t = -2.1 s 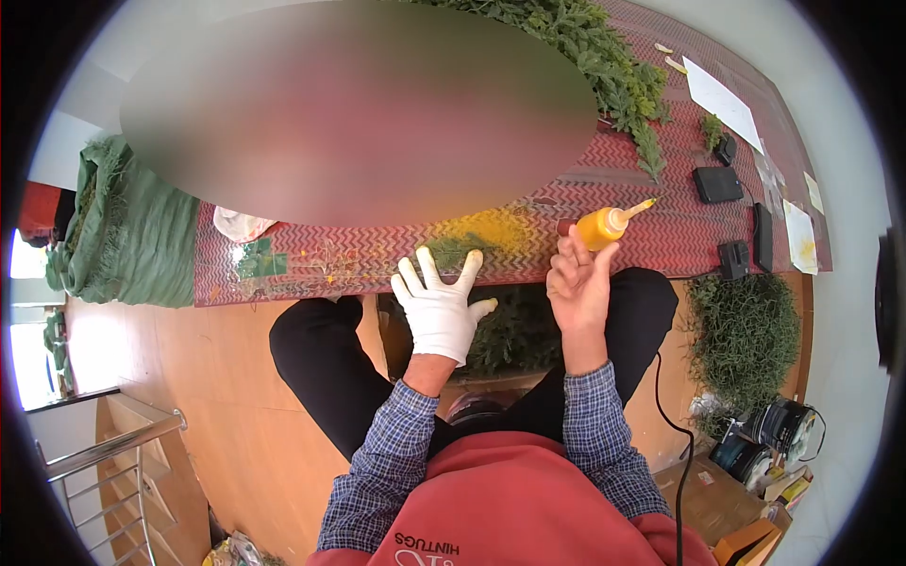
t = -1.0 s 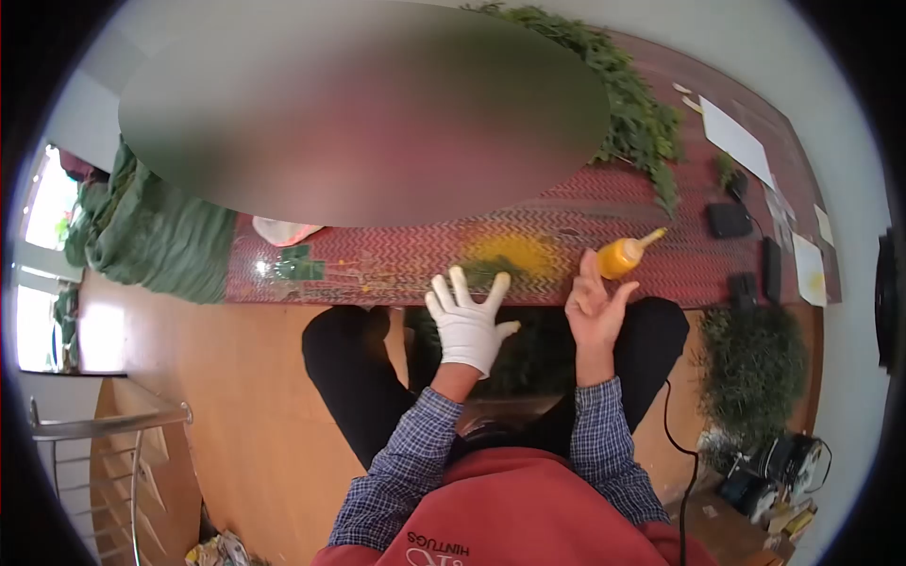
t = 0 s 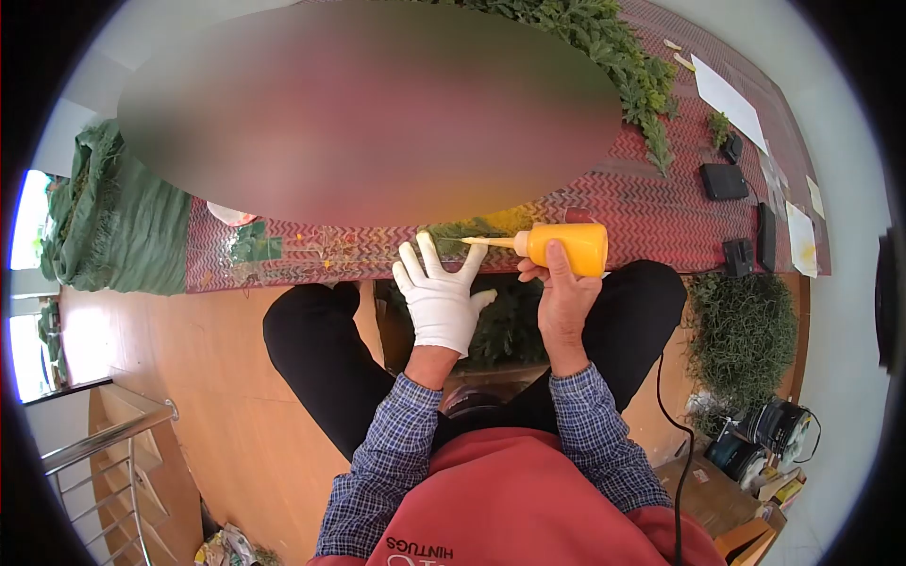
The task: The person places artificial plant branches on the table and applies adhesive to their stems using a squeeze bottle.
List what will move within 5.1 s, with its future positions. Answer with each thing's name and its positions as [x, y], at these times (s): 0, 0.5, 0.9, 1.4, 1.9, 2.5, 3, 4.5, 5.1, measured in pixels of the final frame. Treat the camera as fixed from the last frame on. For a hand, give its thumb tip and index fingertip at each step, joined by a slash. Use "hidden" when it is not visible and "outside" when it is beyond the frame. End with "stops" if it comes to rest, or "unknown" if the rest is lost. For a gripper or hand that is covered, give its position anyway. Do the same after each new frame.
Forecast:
yellow squeeze bottle: [565, 248] [562, 245] [586, 249] [570, 250] [583, 247] [606, 247] [601, 245] [665, 234] [702, 224]
green artificial leaf sprig: [462, 236] [462, 236] [462, 236] [462, 236] [462, 236] [462, 236] [462, 236] [497, 247] hidden
right hand: [555, 241]/[550, 233] [547, 239]/[545, 233] [574, 240]/[569, 235] [555, 244]/[554, 239] [570, 240]/[566, 235] [602, 238]/[592, 234] [593, 234]/[584, 232] [663, 222]/[650, 218] [714, 220]/[695, 203]

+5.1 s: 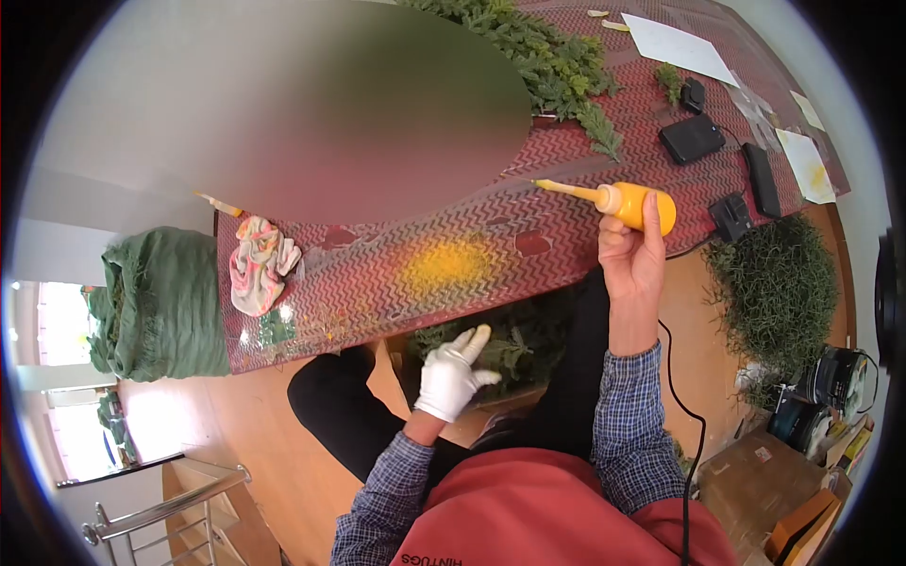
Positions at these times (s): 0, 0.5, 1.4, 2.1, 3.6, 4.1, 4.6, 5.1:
yellow squeeze bottle: [640, 208] [647, 203] [606, 208] [469, 247] [498, 226] [503, 224] [513, 220] [518, 221]
green artificial leaf sprig: hidden [471, 142] [408, 274] stops
left hand: [494, 367]/[487, 330] [464, 123]/[443, 128] [410, 322]/[389, 307] [444, 322]/[413, 279] [443, 322]/[418, 277] [444, 322]/[418, 277] [448, 320]/[424, 274] [449, 319]/[425, 275]
right hand: [656, 198]/[626, 188] [662, 193]/[634, 185] [622, 196]/[593, 194] [457, 246]/[456, 249] [489, 221]/[487, 223] [492, 221]/[492, 222] [501, 215]/[499, 217] [504, 216]/[503, 217]

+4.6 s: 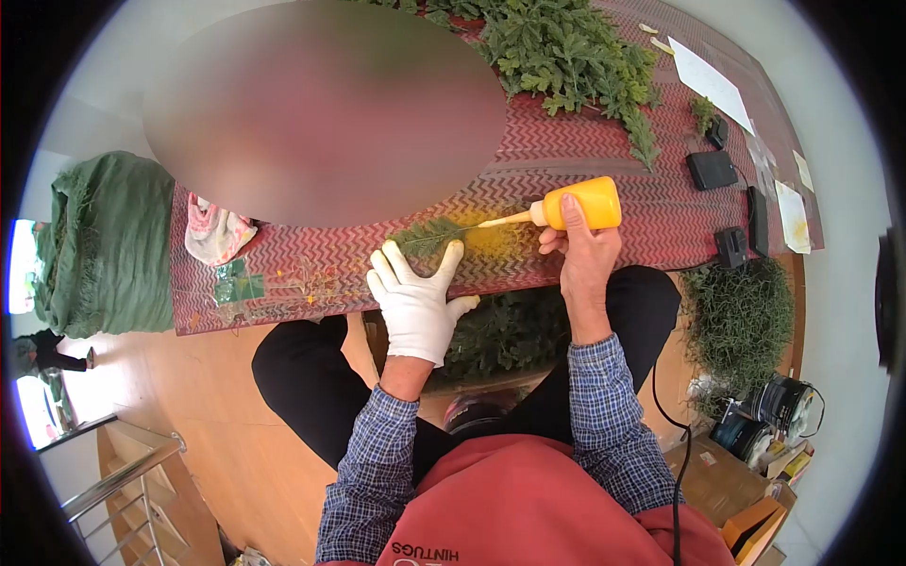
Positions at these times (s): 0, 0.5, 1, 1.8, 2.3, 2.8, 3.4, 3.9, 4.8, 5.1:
yellow squeeze bottle: [580, 205] [587, 207] [581, 204] [568, 210] [665, 190] [675, 196] [670, 194] [671, 188] [655, 193] [653, 191]
green artificial leaf sprig: hidden hidden hidden hidden hidden hidden hidden hidden [389, 169] [373, 188]
green artificial leaf sprig: hidden hidden hidden hidden hidden hidden hidden hidden [421, 139] [409, 164]
left hand: [467, 297]/[452, 241] [468, 296]/[453, 242] [469, 298]/[455, 242] [467, 298]/[453, 241] [410, 253]/[422, 227] [503, 352]/[521, 326] [489, 314]/[489, 291] [418, 69]/[393, 28] [352, 186]/[340, 171] [357, 228]/[325, 190]
right hand: [572, 197]/[562, 198] [577, 199]/[568, 198] [573, 197]/[565, 197] [560, 201]/[550, 202] [668, 177]/[653, 175] [690, 185]/[666, 178] [683, 183]/[664, 180] [683, 178]/[663, 176] [668, 178]/[646, 177] [667, 178]/[644, 177]

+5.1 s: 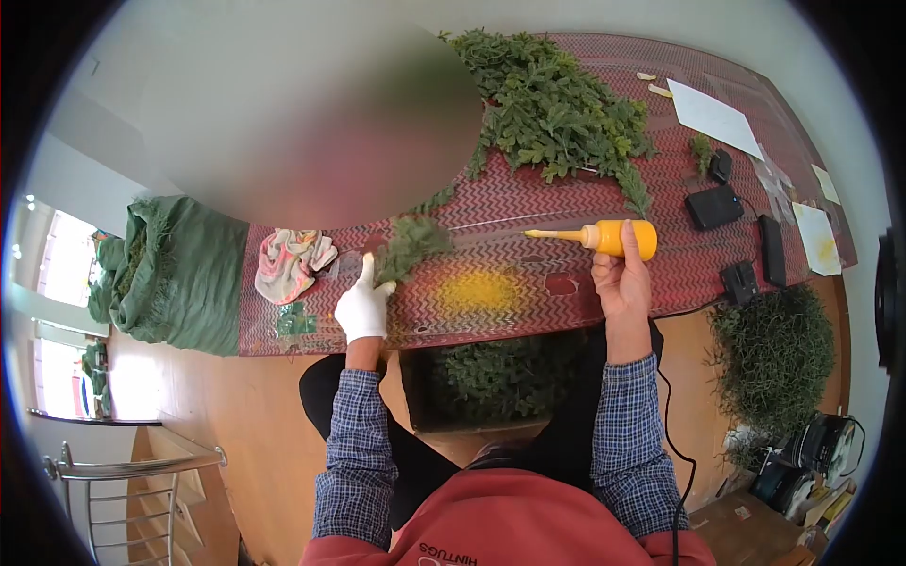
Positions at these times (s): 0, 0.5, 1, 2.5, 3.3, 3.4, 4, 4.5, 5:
yellow squeeze bottle: [621, 238] [621, 239] [620, 238] [578, 258] [538, 273] stops
green artificial leaf sprig: [401, 253] [357, 269] [359, 299] [484, 297] [478, 300] [480, 301] [471, 304] stops
green artificial leaf sprig: [422, 235] [410, 290] stops
left hand: [388, 283]/[365, 253] [352, 275]/[339, 267] [366, 320]/[369, 307] [449, 324]/[463, 294] [456, 327]/[455, 303] [473, 333]/[460, 296] [501, 341]/[486, 302] stops
right hand: [631, 223]/[613, 227] [628, 224]/[615, 229] [629, 224]/[614, 229] [584, 247]/[563, 249] [538, 269]/[525, 266] [538, 268]/[526, 266] [540, 268]/[527, 265] [539, 273]/[533, 276] [530, 272]/[529, 272]

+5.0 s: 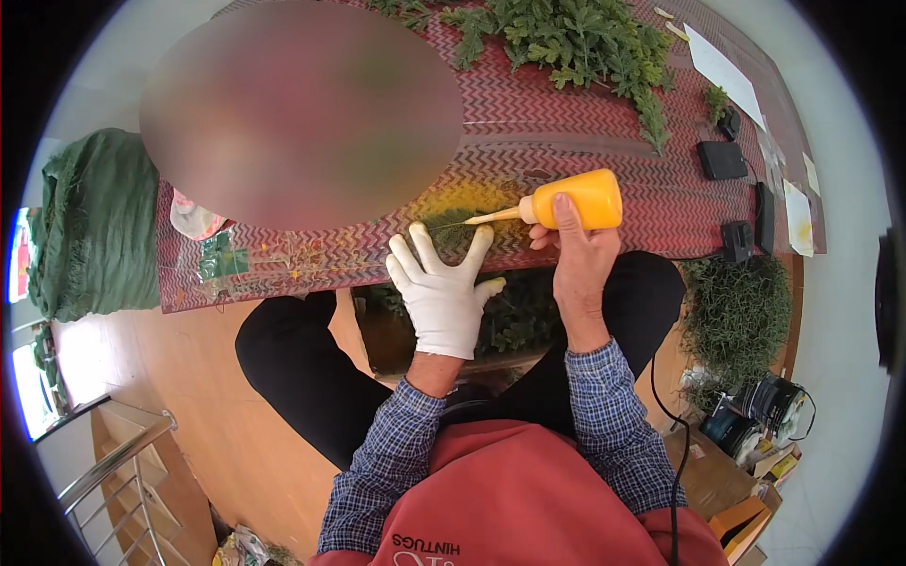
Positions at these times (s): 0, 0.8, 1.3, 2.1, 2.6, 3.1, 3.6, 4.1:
yellow squeeze bottle: [573, 202] [567, 199] [598, 204] [615, 201] [613, 203] [601, 208] [605, 210] [607, 213]
right hand: [564, 197]/[556, 195] [564, 191]/[554, 191] [596, 194]/[587, 193] [608, 191]/[600, 189] [612, 193]/[602, 193] [599, 197]/[590, 197] [605, 200]/[595, 200] [607, 202]/[594, 201]

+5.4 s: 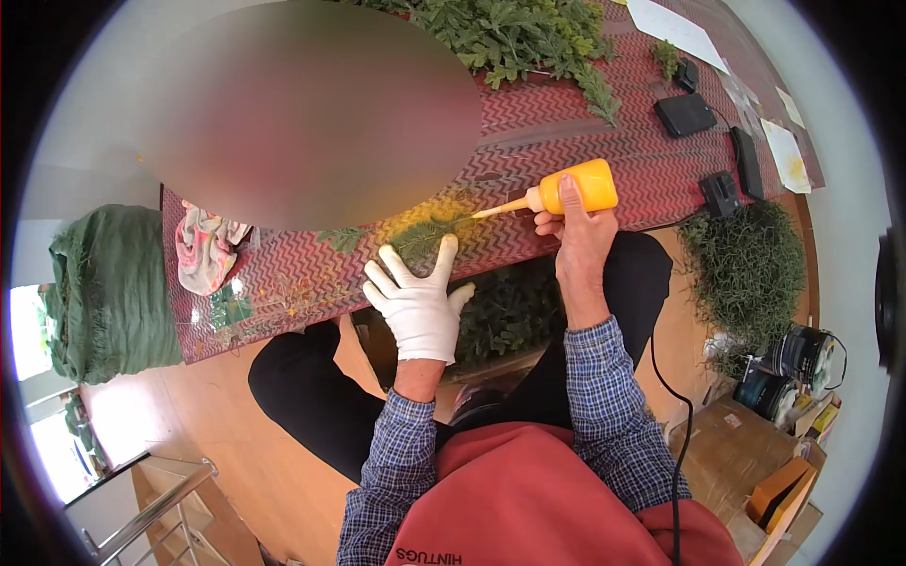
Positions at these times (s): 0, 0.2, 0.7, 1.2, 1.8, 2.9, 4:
yellow squeeze bottle: [575, 190] [574, 191] [576, 186] [568, 183] [562, 180] [612, 156] [471, 196]
green artificial leaf sprig: [341, 239] [341, 239] [341, 239] [341, 239] [341, 239] [341, 239] [421, 255]
left hand: [464, 286]/[444, 236] [465, 285]/[445, 235] [464, 286]/[446, 235] [465, 289]/[446, 237] [463, 290]/[446, 237] [442, 329]/[441, 315] [387, 252]/[367, 238]
right hand: [569, 178]/[559, 181] [569, 179]/[559, 182] [566, 176]/[559, 179] [557, 176]/[554, 177] [550, 174]/[547, 175] [622, 142]/[599, 143] [471, 195]/[452, 192]

